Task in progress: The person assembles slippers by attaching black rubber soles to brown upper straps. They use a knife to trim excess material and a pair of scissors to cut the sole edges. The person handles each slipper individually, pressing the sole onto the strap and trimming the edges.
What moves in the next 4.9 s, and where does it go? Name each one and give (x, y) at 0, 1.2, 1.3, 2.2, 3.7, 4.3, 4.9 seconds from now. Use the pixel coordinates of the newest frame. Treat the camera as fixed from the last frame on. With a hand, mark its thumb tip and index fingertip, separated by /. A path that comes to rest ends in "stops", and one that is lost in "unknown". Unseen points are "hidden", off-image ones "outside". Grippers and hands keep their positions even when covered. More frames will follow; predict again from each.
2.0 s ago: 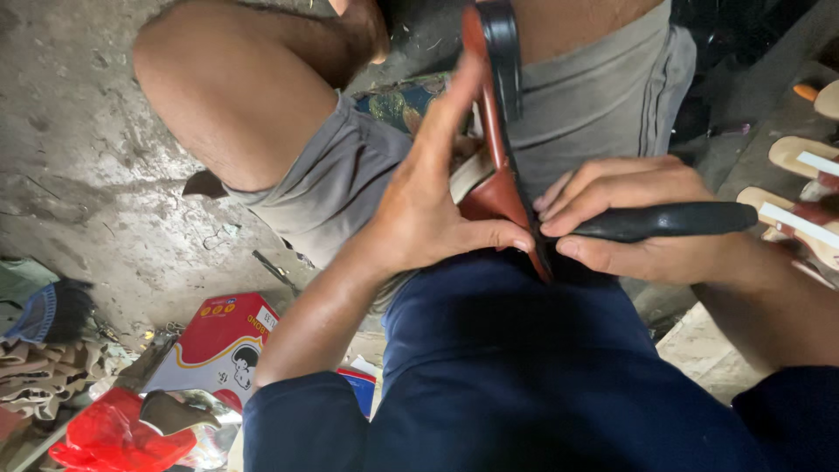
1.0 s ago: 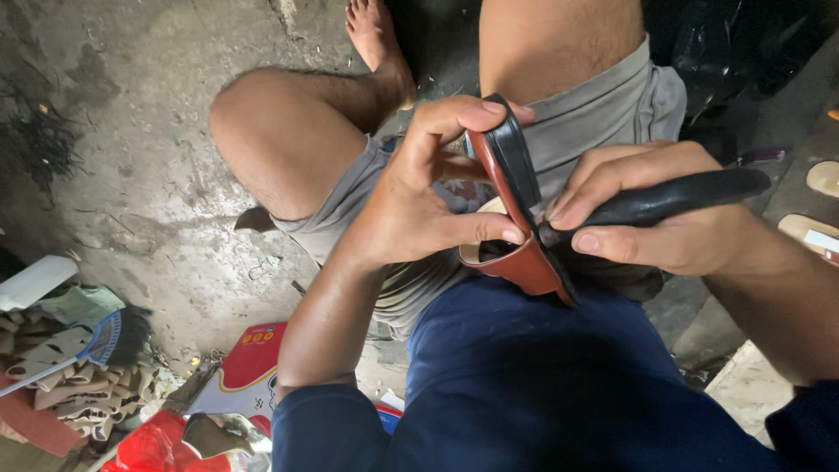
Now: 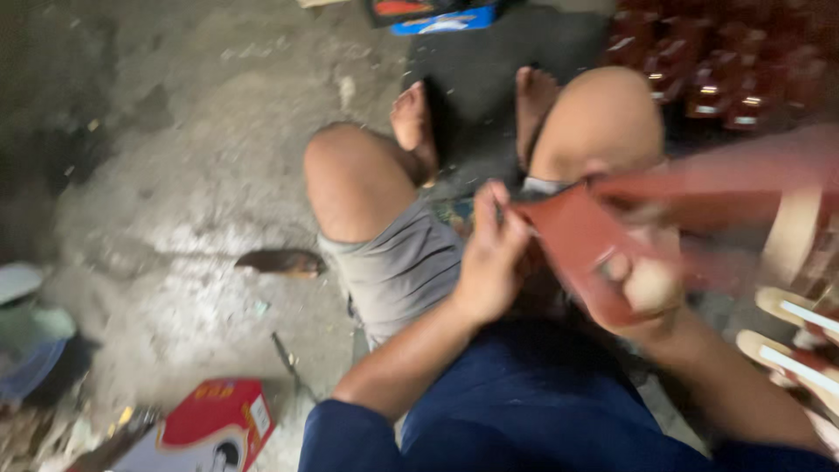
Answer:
brown slipper with black sole and gold buckle: (610, 243) (527, 242) (529, 233) (540, 230) (465, 281) (467, 277) (465, 272)
black-handled hammer: hidden hidden hidden hidden (586, 320) (633, 256) (644, 258)
left hand: (528, 217)/(518, 192) (487, 197)/(494, 161) (484, 205)/(490, 156) (514, 245)/(466, 163) (479, 306)/(448, 216) (481, 302)/(454, 208) (478, 296)/(449, 206)
right hand: (586, 245)/(595, 199) (569, 261)/(561, 253) (573, 268)/(578, 238) (601, 260)/(622, 220) (517, 318)/(518, 299) (560, 260)/(565, 247) (570, 251)/(572, 237)

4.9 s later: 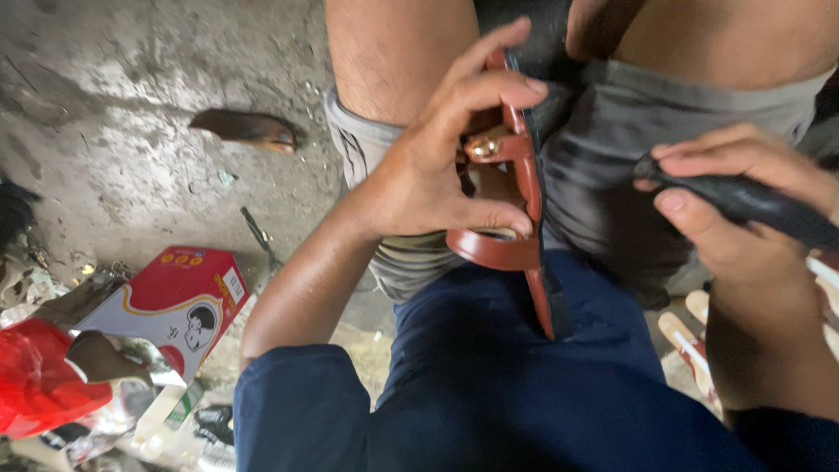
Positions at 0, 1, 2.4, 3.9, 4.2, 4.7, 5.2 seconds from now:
brown slipper with black sole and gold buckle: (522, 199) (765, 168) outside hidden hidden hidden hidden
black-handled hammer: (741, 201) hidden (721, 163) stops
black rubber sole: hidden hidden hidden (619, 239) (627, 242) (622, 271) outside
left hand: (527, 230)/(523, 100) (740, 218)/outside outside outside outside outside unknown
right hand: (663, 184)/(671, 165) outside outside (609, 229)/(595, 230) (617, 223)/(599, 223) (602, 260)/(592, 267) outside

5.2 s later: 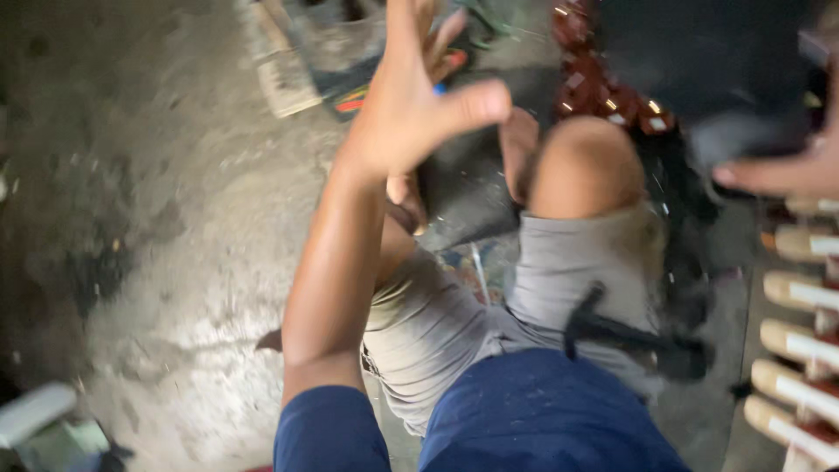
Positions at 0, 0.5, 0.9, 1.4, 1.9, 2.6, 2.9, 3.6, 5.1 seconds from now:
black rubber sole: (734, 92) (365, 49) (370, 28) (361, 22) (367, 16) (386, 47) (385, 37) (342, 83) (424, 241)
second black rubber sole: hidden hidden (387, 64) (377, 56) (384, 54) hidden hidden (351, 15) hidden
green-handled scissors: (491, 33) (491, 33) (491, 33) (491, 33) (491, 33) (491, 33) (491, 33) (491, 33) (542, 257)
left hand: (486, 102)/outside (332, 73)/(287, 65) (326, 66)/(294, 83) (368, 113)/(300, 85) (348, 106)/(305, 32) (294, 76)/(279, 67) (263, 75)/(279, 49) (308, 73)/(316, 62) (413, 245)/(412, 231)
right hand: (697, 149)/(726, 21) (435, 42)/outside (417, 15)/outside (420, 41)/outside (422, 44)/outside (473, 60)/(459, 86) (479, 47)/(464, 80) outside (516, 289)/(518, 227)

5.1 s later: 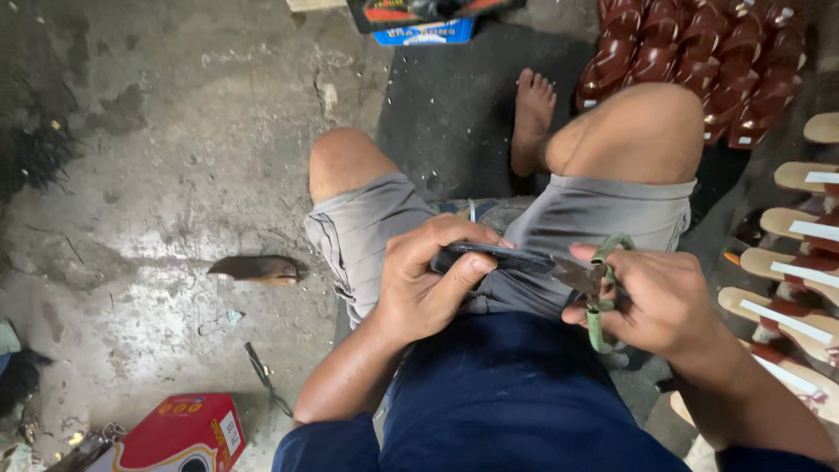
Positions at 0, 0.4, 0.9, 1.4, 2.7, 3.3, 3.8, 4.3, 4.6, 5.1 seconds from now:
black rubber sole: (505, 258) (504, 264) (385, 281) (360, 279) (471, 187) (470, 220) (532, 251) outside outside outside
green-handled scissors: (596, 286) (599, 291) (612, 299) (637, 314) (617, 267) (632, 219) (668, 214) outside outside outside
left hand: (492, 261)/(490, 241) (500, 272)/(497, 253) (522, 319)/(508, 287) (512, 318)/(534, 250) (435, 155)/(423, 127) (389, 164)/(394, 137) (522, 276)/(528, 195) (537, 10)/outside outside outside
right hand: (565, 314)/(586, 252) (578, 321)/(599, 265) (591, 330)/(643, 286) (628, 338)/(643, 279) (591, 295)/(588, 250) (564, 279)/(579, 216) (585, 280)/(598, 208) outside outside outside

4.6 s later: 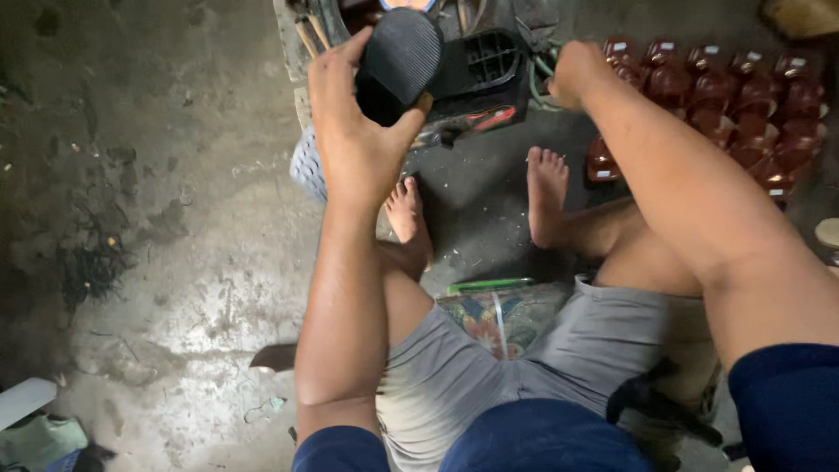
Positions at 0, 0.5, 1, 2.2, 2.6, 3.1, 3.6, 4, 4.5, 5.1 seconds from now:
black rubber sole: (383, 92) (381, 123) outside (369, 25) (444, 126) (523, 233) (609, 271) stops
brown slipper upper with tan underside: hidden hidden hidden hidden outside outside outside (459, 172) outside outside
left hand: (429, 108)/(371, 35) (470, 135)/(436, 9) (376, 58)/(323, 1) (343, 85)/(320, 55) (393, 64)/(384, 38) (487, 240)/(489, 227) (643, 194)/(648, 152) (445, 162)/(474, 92) (553, 148)/(517, 122) (544, 144)/(507, 101)
right hand: (549, 88)/(569, 82) (502, 135)/(494, 53) (502, 21)/outside unknown

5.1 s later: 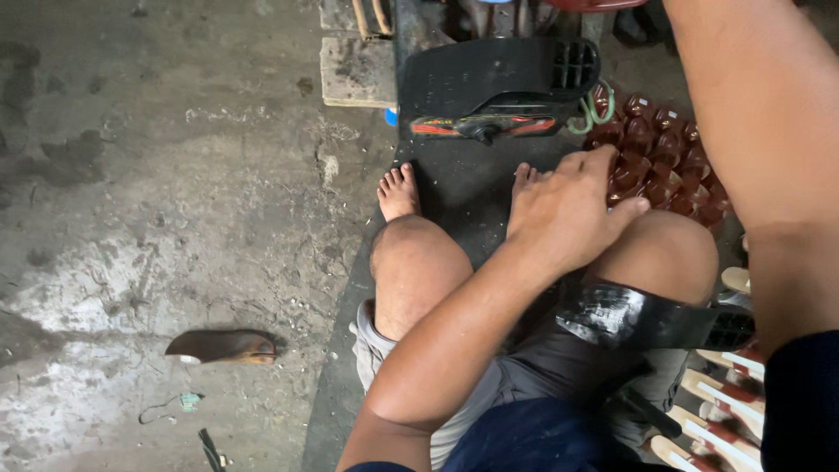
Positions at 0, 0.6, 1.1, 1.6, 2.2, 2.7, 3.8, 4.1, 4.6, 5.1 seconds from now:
black rubber sole: (649, 319) (649, 319) (649, 319) (668, 327) (680, 320) (651, 414) (677, 429) (663, 424) (607, 407) (669, 377)
brown slipper upper with tan underside: (596, 5) (793, 311) (580, 342) (539, 353) (607, 358) (779, 377) hidden hidden (688, 378) (726, 351)
left hand: (640, 207)/(599, 147) (601, 252)/(564, 191) (522, 299)/(470, 242) (505, 297)/(476, 253) (560, 316)/(526, 261) (638, 364)/(635, 312) (703, 436)/(691, 360) (699, 434)/(685, 367) (579, 359)/(568, 313) (592, 428)/(556, 334)
right hand: (596, 50)/(597, 34) (668, 284)/(650, 269) (619, 399)/(602, 387) (736, 311)/(745, 300) (735, 362)/(736, 337) (674, 399)/(659, 348) (681, 421)/(683, 370) (676, 429)/(676, 377) (656, 469)/(624, 419) (741, 380)/(758, 364)

